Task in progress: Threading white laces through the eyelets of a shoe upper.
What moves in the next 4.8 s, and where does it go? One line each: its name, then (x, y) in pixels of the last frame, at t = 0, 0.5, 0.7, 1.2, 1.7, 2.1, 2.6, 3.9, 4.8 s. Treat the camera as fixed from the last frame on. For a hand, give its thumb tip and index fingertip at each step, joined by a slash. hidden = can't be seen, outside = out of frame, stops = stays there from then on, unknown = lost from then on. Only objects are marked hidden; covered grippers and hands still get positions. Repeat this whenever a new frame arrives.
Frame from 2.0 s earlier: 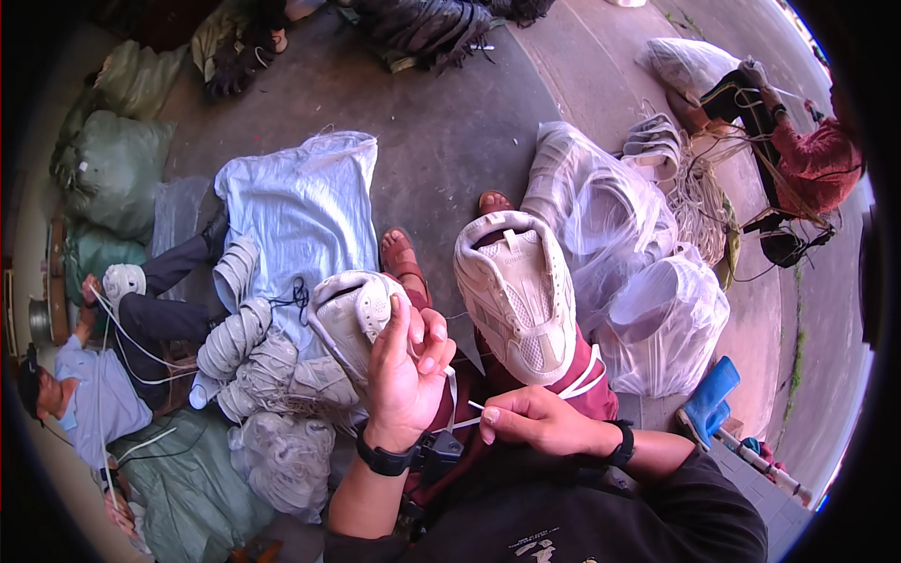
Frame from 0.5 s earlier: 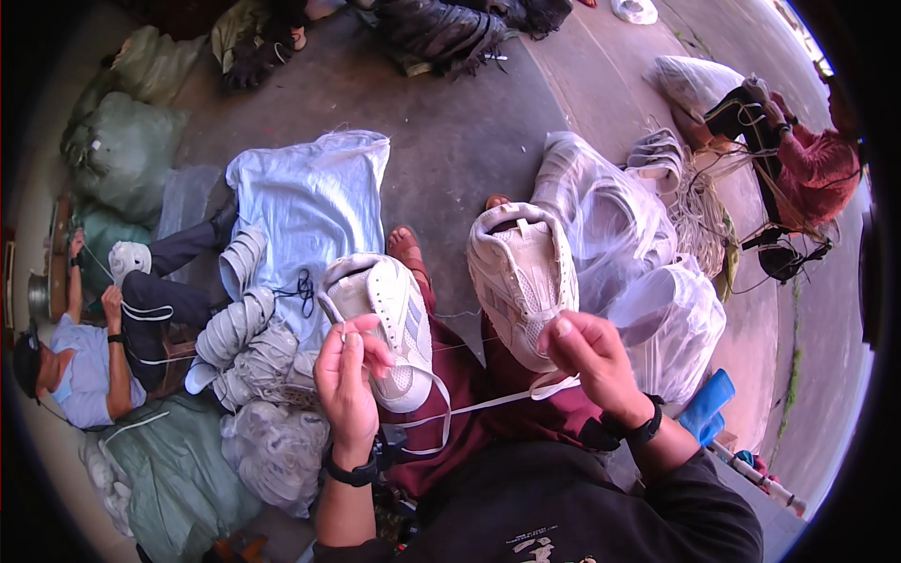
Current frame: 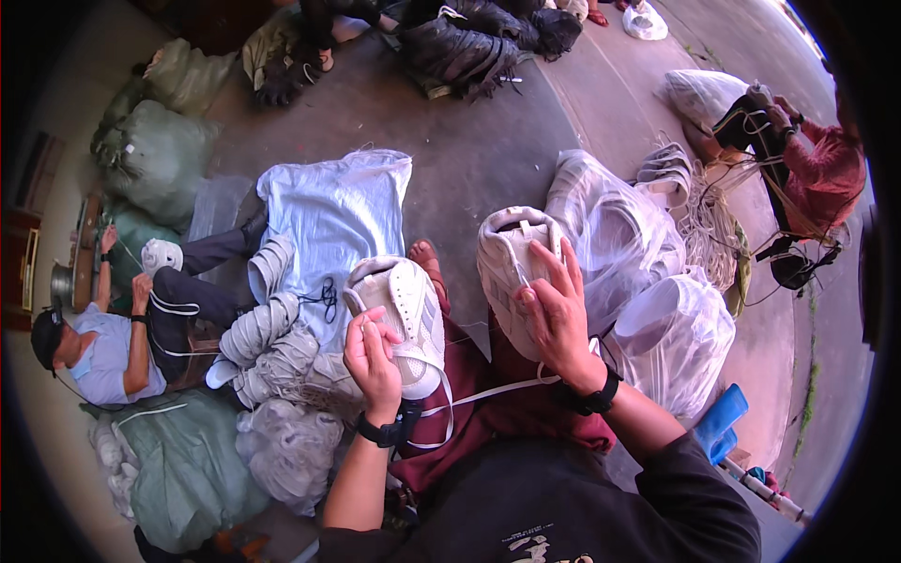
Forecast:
white flat shoelace: (486, 394) (515, 366) (504, 365) (465, 449) (497, 480) (575, 426) (543, 404) (391, 413) (372, 404)
left hand: (369, 319)/(386, 308) (400, 305)/(411, 295) (395, 323)/(403, 307) (368, 352)/(370, 331) (412, 368)/(416, 344) (475, 328)/(469, 303) (422, 324)/(410, 300) (282, 355)/(290, 348) (296, 334)/(303, 330)
right hand: (532, 290)/(532, 293) (546, 266)/(541, 267) (530, 261)/(522, 266) (514, 361)/(509, 362) (545, 397)/(540, 394) (592, 330)/(586, 326) (582, 296)/(564, 296) (331, 401)/(330, 402) (381, 356)/(374, 360)

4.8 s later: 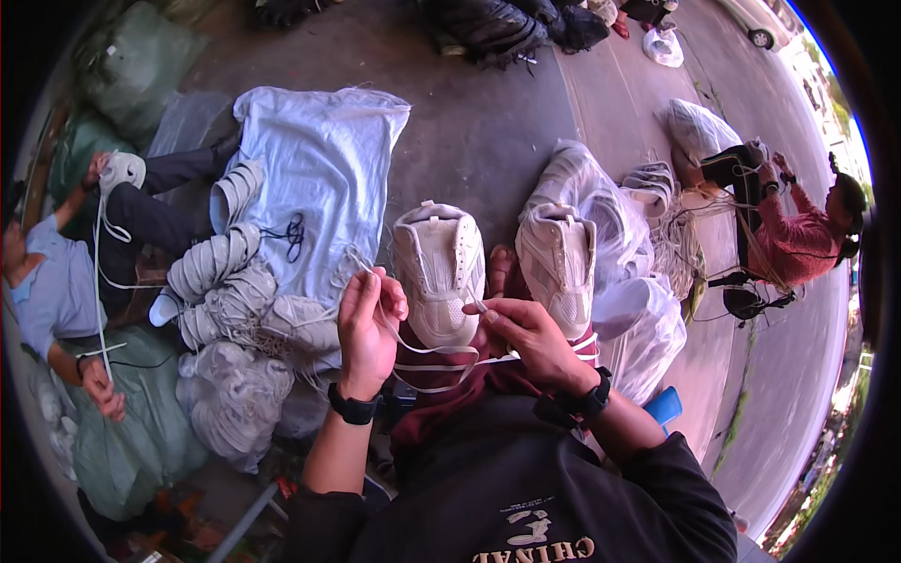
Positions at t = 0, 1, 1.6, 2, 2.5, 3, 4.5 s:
white flat shoelace: (479, 363) (501, 346) (501, 350) (494, 354) (505, 351) (504, 353) (480, 357)
left hand: (374, 273)/(386, 270) (424, 256)/(443, 243) (493, 306)/(494, 307) (488, 304)/(488, 304) (435, 278)/(452, 273) (424, 284)/(439, 269) (416, 258)/(434, 257)
right hand: (495, 309)/(473, 314) (510, 330)/(490, 348) (529, 318)/(506, 326) (527, 319)/(512, 324) (514, 287)/(510, 296) (526, 258)/(518, 267) (483, 327)/(478, 325)

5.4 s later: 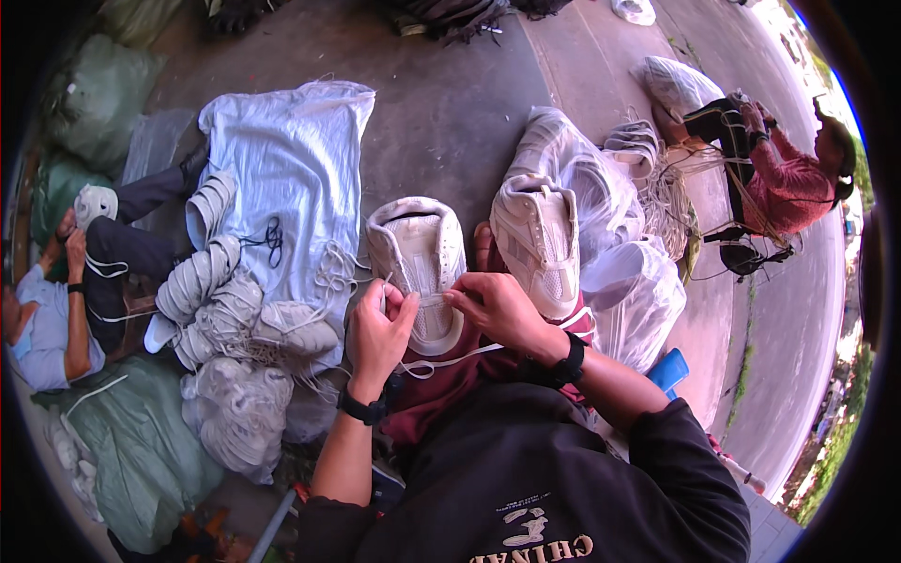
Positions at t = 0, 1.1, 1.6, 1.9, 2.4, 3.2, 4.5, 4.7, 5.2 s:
white flat shoelace: (467, 355) (445, 367) (444, 376) (443, 379) (447, 380) (473, 357) (542, 328) (549, 326) (555, 321)
white mesh shoe upper: (420, 269) (409, 275) (406, 285) (408, 286) (401, 292) (424, 269) (530, 228) stops
left hand: (419, 291)/(402, 305) (411, 305)/(390, 308) (412, 315)/(391, 318) (414, 318)/(393, 319) (405, 325)/(401, 300) (424, 298)/(422, 286) (501, 264)/(510, 255) (510, 261)/(514, 256) (504, 256)/(508, 247)
right hand: (454, 293)/(461, 296) (426, 298)/(445, 302) (432, 306)/(449, 311) (429, 316)/(444, 316) (437, 309)/(456, 266) (446, 285)/(475, 216) (531, 256)/(559, 198) (536, 254)/(565, 196) (541, 240)/(562, 191)

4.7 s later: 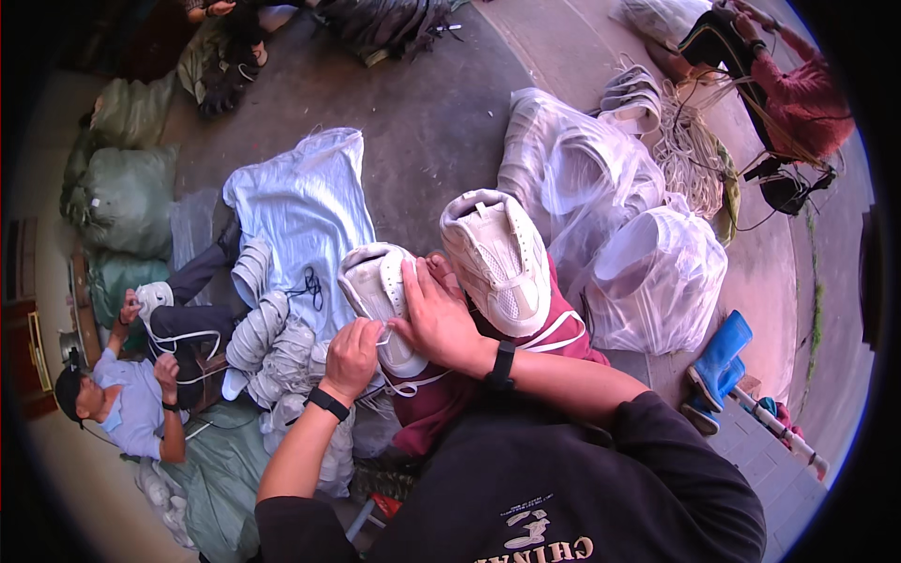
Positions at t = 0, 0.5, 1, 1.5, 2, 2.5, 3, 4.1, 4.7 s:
white flat shoelace: (429, 379) (428, 377) (413, 383) (370, 400) (358, 404) (348, 406) (253, 373) (244, 380) (242, 383)
white mesh shoe upper: (383, 301) (381, 300) (372, 305) (332, 329) (321, 336) (323, 336) (325, 337) (339, 334) (339, 334)
left hand: (382, 328)/(381, 325) (370, 328)/(366, 322) (375, 326)/(364, 329) (337, 347)/(332, 348) (311, 356)/(308, 357) (275, 357)/(275, 363) (180, 395)/(180, 397) (144, 413)/(148, 414) (124, 421)/(129, 422)
right hand: (401, 318)/(417, 257) (400, 307)/(418, 251) (411, 327)/(414, 288) (363, 348)/(367, 341) (341, 354)/(358, 350) (340, 351)/(357, 348) (344, 353)/(357, 348) (354, 383)/(370, 381) (350, 374)/(365, 366)

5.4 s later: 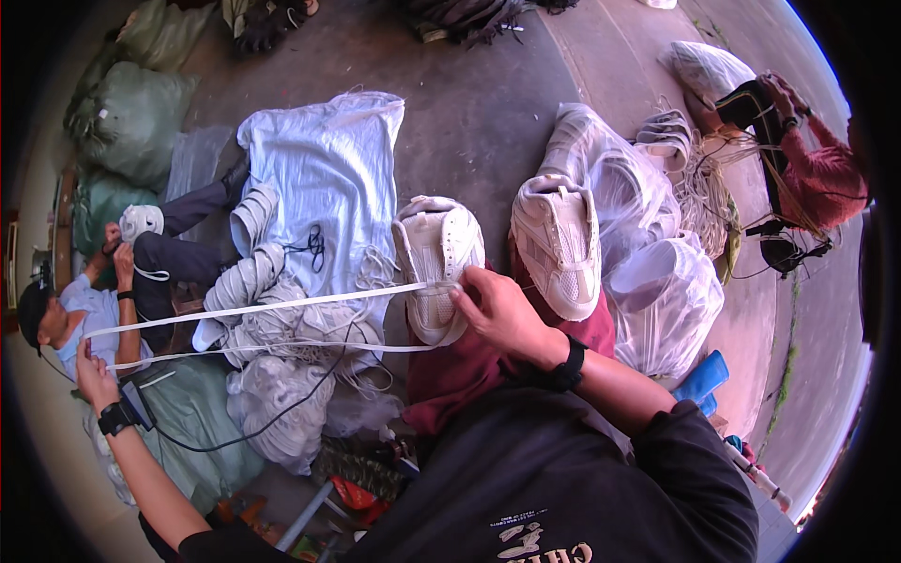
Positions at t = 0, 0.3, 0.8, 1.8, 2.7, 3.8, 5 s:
white flat shoelace: (268, 307) (267, 313) (266, 319) (261, 310) (269, 322) (187, 375) (254, 334)
white mesh shoe upper: (438, 267) (439, 267) (438, 268) (440, 284) (447, 283) (451, 294) (446, 275)
left hand: (83, 334)/(87, 334) (79, 341)/(82, 343) (71, 353)/(77, 356) (72, 335)/(76, 334) (74, 371)/(79, 367) (56, 414)/(55, 410) (75, 389)/(74, 384)
right hand: (456, 297)/(470, 296) (457, 288)/(471, 290) (444, 283)/(462, 292) (411, 289)/(404, 290) (407, 299)/(401, 294) (378, 362)/(371, 357) (390, 334)/(381, 309)

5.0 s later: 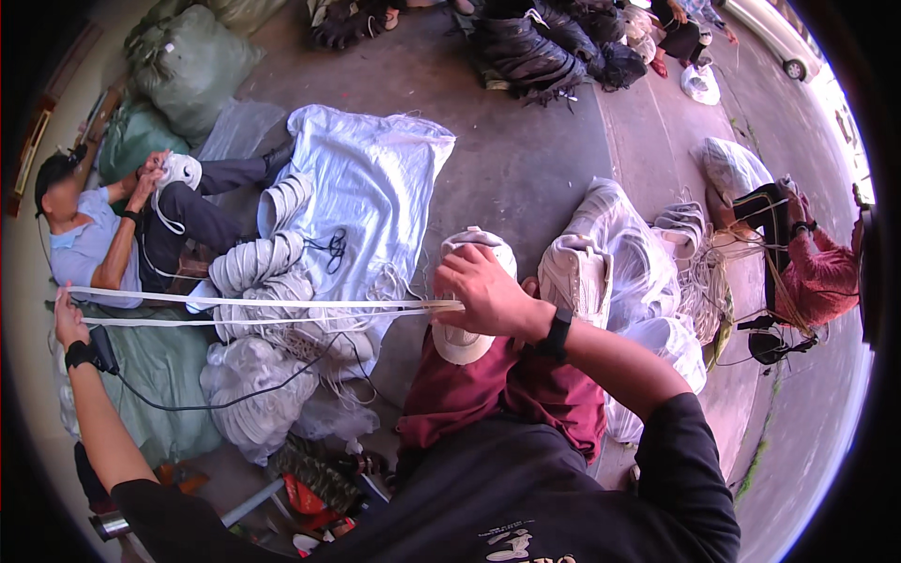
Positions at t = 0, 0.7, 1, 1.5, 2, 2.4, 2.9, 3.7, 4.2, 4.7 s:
white flat shoelace: (268, 304) (303, 293) (319, 315) (429, 304) (484, 320) (517, 350) (644, 411) (705, 505) (683, 542) outside
left hand: (66, 285)/(66, 280) (90, 307)/(90, 300) (91, 320)/(93, 313) (113, 296)/(114, 290) (102, 310)/(105, 303) (99, 326)/(102, 320) (103, 268)/(112, 257) (44, 214)/(57, 184) unknown
right hand: (444, 314)/(443, 290) (494, 309)/(494, 308) (491, 338)/(489, 339) (541, 470)/(544, 451) (720, 335)/(721, 328) (747, 358)/(742, 344) (810, 388)/(806, 377) (838, 412)/(835, 403) unknown

